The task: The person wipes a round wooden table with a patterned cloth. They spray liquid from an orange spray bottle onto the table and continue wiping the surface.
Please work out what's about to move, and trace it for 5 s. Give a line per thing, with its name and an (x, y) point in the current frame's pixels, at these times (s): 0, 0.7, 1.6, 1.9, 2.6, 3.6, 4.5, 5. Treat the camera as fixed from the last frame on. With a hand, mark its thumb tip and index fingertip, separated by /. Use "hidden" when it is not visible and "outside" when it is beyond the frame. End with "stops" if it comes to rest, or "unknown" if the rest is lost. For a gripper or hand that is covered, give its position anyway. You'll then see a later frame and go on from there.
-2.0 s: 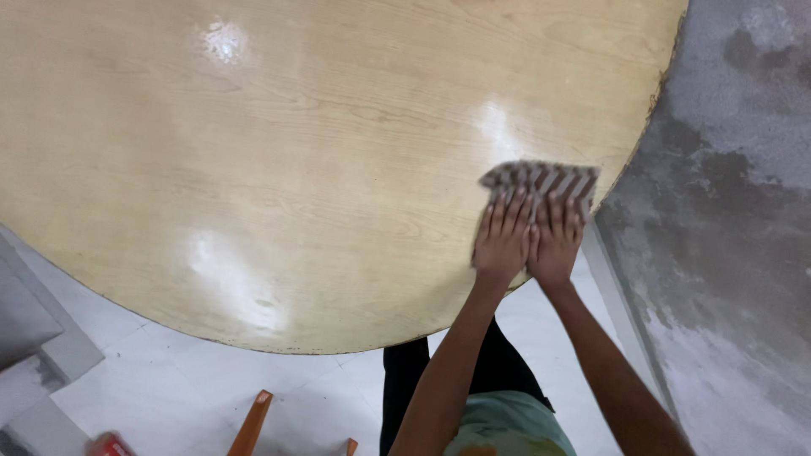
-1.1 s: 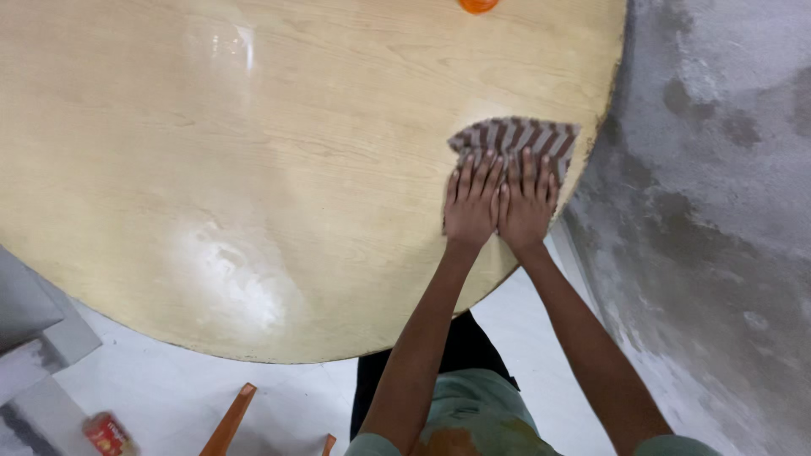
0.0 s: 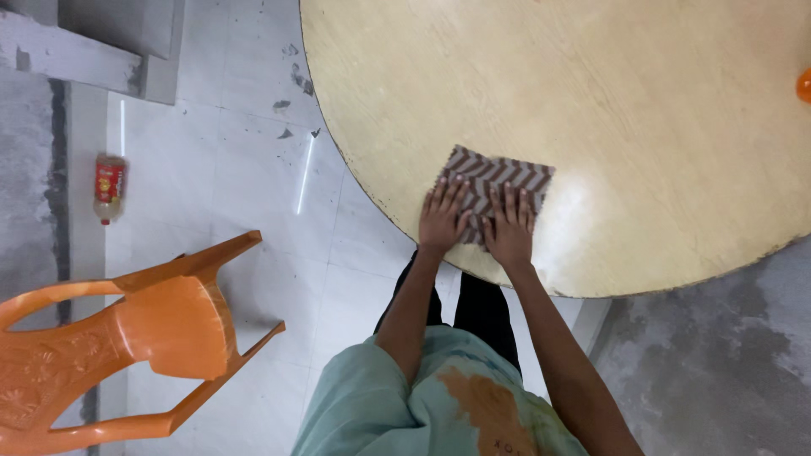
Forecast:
brown chevron-patterned cloth: (492, 200) (466, 207) (376, 40) (385, 73) (413, 52) (454, 37) (403, 21) outside
left hand: (469, 212)/(466, 185) (425, 250)/(427, 230) (322, 19)/(326, 7) (318, 108)/(323, 103) (410, 57)/(420, 25) (449, 42)/(469, 18) (400, 34)/(416, 3) outside
right hand: (487, 224)/(495, 196) (492, 262)/(490, 244) (441, 79)/(445, 75) (412, 157)/(412, 145) (415, 57)/(434, 37) (453, 41)/(476, 31) (396, 34)/(417, 17) outside

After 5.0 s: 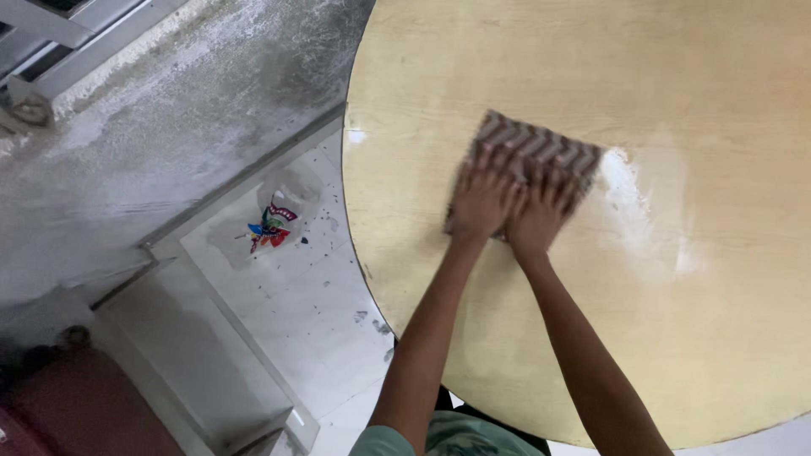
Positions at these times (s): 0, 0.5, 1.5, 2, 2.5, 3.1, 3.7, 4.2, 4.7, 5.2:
brown chevron-patterned cloth: (522, 181) (452, 288) (396, 158) (523, 157) (426, 34) (542, 100) (437, 44) (594, 41) outside (532, 206)
left hand: (516, 186)/(513, 152) (450, 295)/(437, 264) (391, 162)/(379, 126) (521, 166)/(536, 131) (417, 36)/outside (533, 106)/(555, 77) (433, 51)/(440, 13) (584, 41)/(613, 10) outside (528, 209)/(557, 188)
right hand: (521, 187)/(539, 161) (458, 299)/(459, 272) (400, 166)/(405, 135) (521, 165)/(543, 146) (428, 41)/(443, 8) (538, 106)/(566, 93) (440, 56)/(458, 26) (592, 45)/(627, 35) outside (531, 211)/(561, 202)

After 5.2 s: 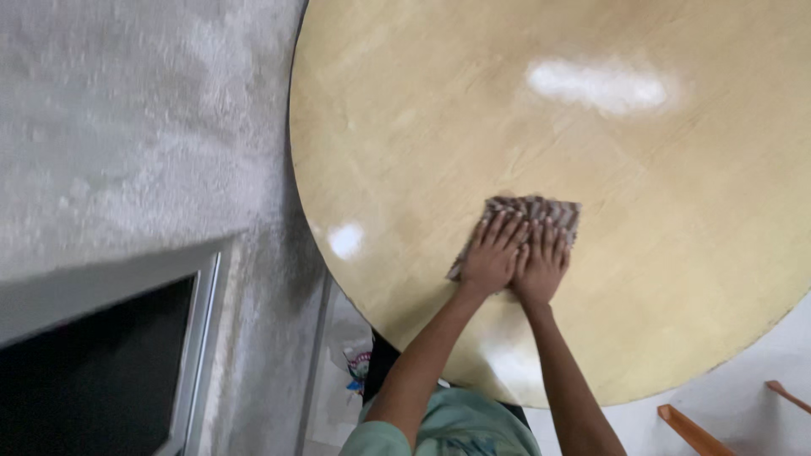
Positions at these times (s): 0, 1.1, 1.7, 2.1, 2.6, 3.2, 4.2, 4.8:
brown chevron-patterned cloth: (521, 243) (497, 205) (385, 25) (424, 167) (462, 2) (396, 207) (376, 21) (505, 119)
left hand: (519, 249)/(525, 219) (497, 214)/(500, 184) (377, 28)/outside (425, 177)/(413, 144) (453, 9)/outside (398, 211)/(383, 178) (370, 28)/outside (499, 128)/(507, 94)
right hand: (523, 246)/(536, 221) (503, 211)/(514, 187) (387, 29)/outside (431, 175)/(432, 146) (463, 2)/outside (403, 214)/(403, 185) (377, 26)/outside (506, 127)/(526, 103)

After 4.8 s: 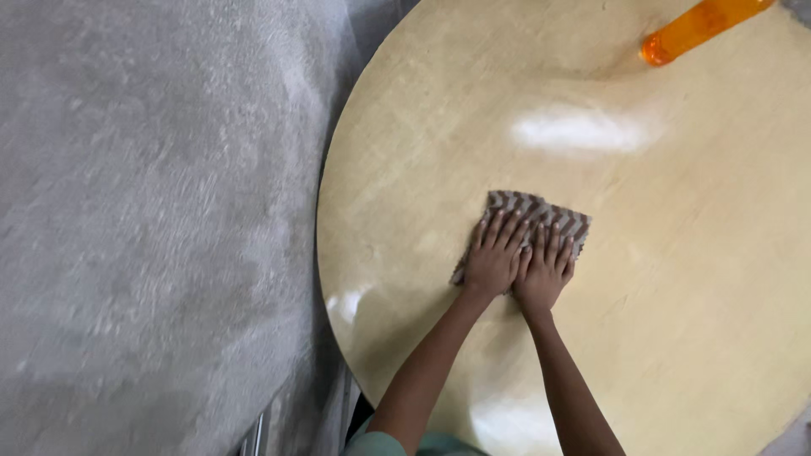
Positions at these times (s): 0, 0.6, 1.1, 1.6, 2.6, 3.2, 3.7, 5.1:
brown chevron-patterned cloth: (525, 243) (395, 153) (485, 341) (455, 173) (507, 281) (420, 366) (514, 296) (402, 252)
left hand: (521, 252)/(524, 222) (391, 160)/(379, 132) (483, 352)/(477, 320) (446, 180)/(443, 153) (501, 285)/(499, 255) (421, 376)/(406, 347) (503, 309)/(508, 280) (393, 265)/(380, 237)
right hand: (527, 250)/(542, 227) (398, 155)/(400, 124) (489, 350)/(495, 322) (455, 177)/(469, 152) (506, 284)/(522, 261) (429, 377)/(426, 349) (511, 301)/(527, 275) (402, 258)/(404, 230)

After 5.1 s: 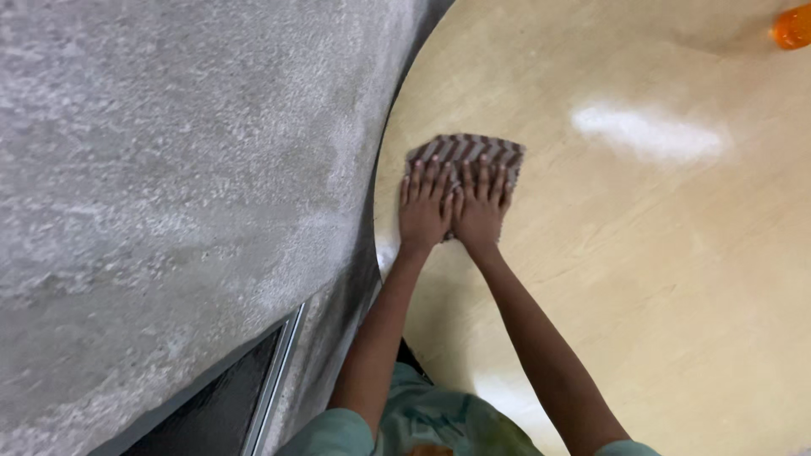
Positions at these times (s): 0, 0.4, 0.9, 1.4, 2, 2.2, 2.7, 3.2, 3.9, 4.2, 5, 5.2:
brown chevron-patterned cloth: (461, 185) (456, 320) (577, 276) (442, 272) (583, 324) (529, 245) (485, 369) (567, 293) (532, 389) (616, 362) (524, 409) (612, 421)
left hand: (450, 195)/(444, 164) (454, 330)/(445, 299) (567, 283)/(581, 255) (440, 284)/(424, 257) (568, 328)/(576, 298) (519, 252)/(517, 223) (488, 376)/(466, 351) (567, 306)/(554, 276) (535, 403)/(512, 383) (621, 376)/(609, 347) (527, 418)/(500, 403) (617, 432)/(590, 410)
right hand: (458, 192)/(468, 165) (460, 332)/(461, 305) (570, 281)/(590, 263) (449, 282)/(446, 255) (573, 326)/(588, 303) (524, 246)/(536, 220) (494, 379)/(486, 355) (568, 308)/(577, 282) (546, 404)/(534, 380) (624, 377)/(622, 348) (538, 417)/(519, 396) (624, 432)/(611, 409)

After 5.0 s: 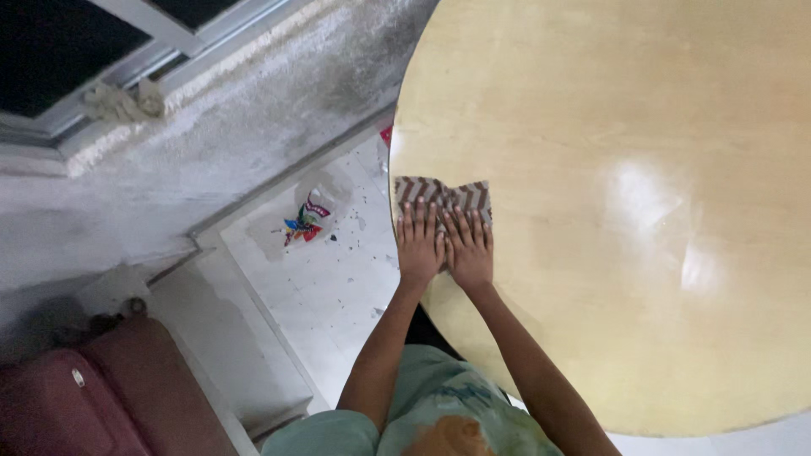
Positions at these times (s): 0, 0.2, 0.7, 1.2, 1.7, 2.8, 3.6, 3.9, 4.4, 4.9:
brown chevron-patterned cloth: (444, 224) (497, 288) (531, 162) (471, 266) (573, 229) (592, 283) (537, 332) (598, 288) (471, 290) (639, 361)
left hand: (440, 231)/(431, 202) (494, 298)/(489, 266) (522, 169)/(523, 140) (471, 273)/(458, 245) (563, 236)/(566, 207) (580, 291)/(582, 263) (534, 346)/(520, 318) (589, 297)/(590, 268) (469, 298)/(445, 279) (636, 380)/(625, 352)
right hand: (447, 241)/(448, 214) (498, 304)/(504, 280) (527, 174)/(542, 152) (477, 279)/(476, 254) (565, 240)/(584, 217) (584, 293)/(597, 270) (543, 348)/(541, 323) (591, 298)/(600, 274) (478, 298)/(467, 276) (641, 374)/(641, 350)

